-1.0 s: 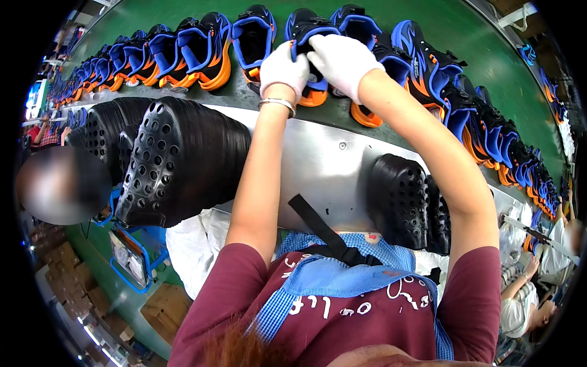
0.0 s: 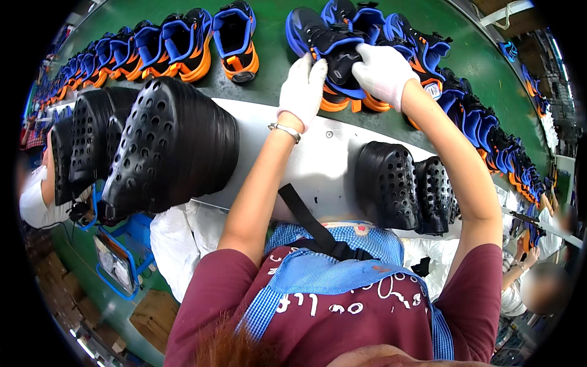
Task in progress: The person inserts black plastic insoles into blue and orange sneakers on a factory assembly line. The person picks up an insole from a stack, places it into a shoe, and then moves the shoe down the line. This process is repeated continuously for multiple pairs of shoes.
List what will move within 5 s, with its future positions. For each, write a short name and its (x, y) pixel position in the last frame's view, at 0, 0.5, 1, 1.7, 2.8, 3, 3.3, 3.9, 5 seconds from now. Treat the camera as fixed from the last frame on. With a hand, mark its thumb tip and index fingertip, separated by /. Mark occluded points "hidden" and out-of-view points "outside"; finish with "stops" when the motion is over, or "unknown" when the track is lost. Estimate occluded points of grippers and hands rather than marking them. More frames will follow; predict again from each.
blue and orange sneaker: (319, 53) (304, 47) (304, 47) (295, 52) (289, 54) (293, 48) (274, 45) stops
black perforated plastic insole: (342, 64) (322, 86) (318, 86) (312, 58) hidden hidden hidden hidden hidden
blue and orange sneaker: (358, 28) (358, 28) (358, 28) (358, 28) (358, 28) (358, 28) (358, 28) (339, 25) (368, 56)
blue and orange sneaker: (393, 60) (393, 60) (393, 60) (393, 60) (393, 60) (393, 60) (393, 60) (385, 67) (390, 76)
blue and orange sneaker: (418, 50) (418, 50) (418, 50) (418, 50) (418, 50) (418, 50) (411, 53) (417, 86) (410, 64)
left hand: (322, 62)/(307, 57) (265, 43)/(301, 43) (281, 45)/(302, 49) (322, 88)/(313, 76) (316, 91)/(303, 95) (314, 81)/(298, 84) (343, 82)/(342, 43) (361, 85)/(344, 70) (388, 100)/(386, 81)
right hand: (358, 64)/(362, 65) (368, 96)/(352, 76) (322, 110)/(345, 102) (316, 56)/(339, 58) (293, 48)/(294, 47) (302, 49)/(303, 46) (412, 64)/(419, 60) (420, 108)/(425, 103) (435, 213)/(443, 209)

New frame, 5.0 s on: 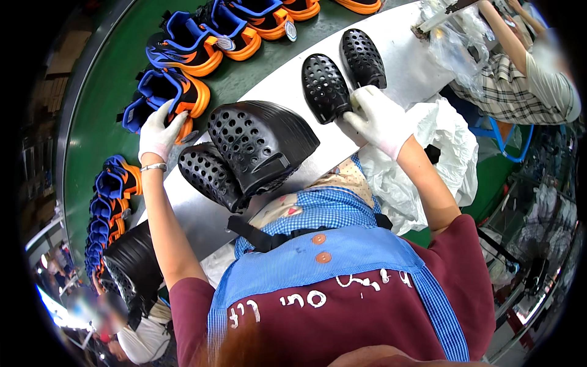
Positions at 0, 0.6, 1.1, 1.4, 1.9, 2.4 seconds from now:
blue and orange sneaker: (145, 116) (152, 119) (158, 120) stops
black perforated plastic insole: (326, 86) (318, 84) (323, 84) (323, 82) (339, 67) (260, 59)
left hand: (185, 113)/(176, 100) (180, 129)/(167, 111) (170, 149)/(159, 132) (170, 150)/(160, 133) (161, 151)/(152, 136) (141, 145)/(138, 127)
right hand: (347, 120)/(357, 103) (334, 113)/(333, 88) (343, 101)/(344, 78) (345, 103)/(337, 70) (356, 99)/(361, 61) (305, 92)/(295, 36)

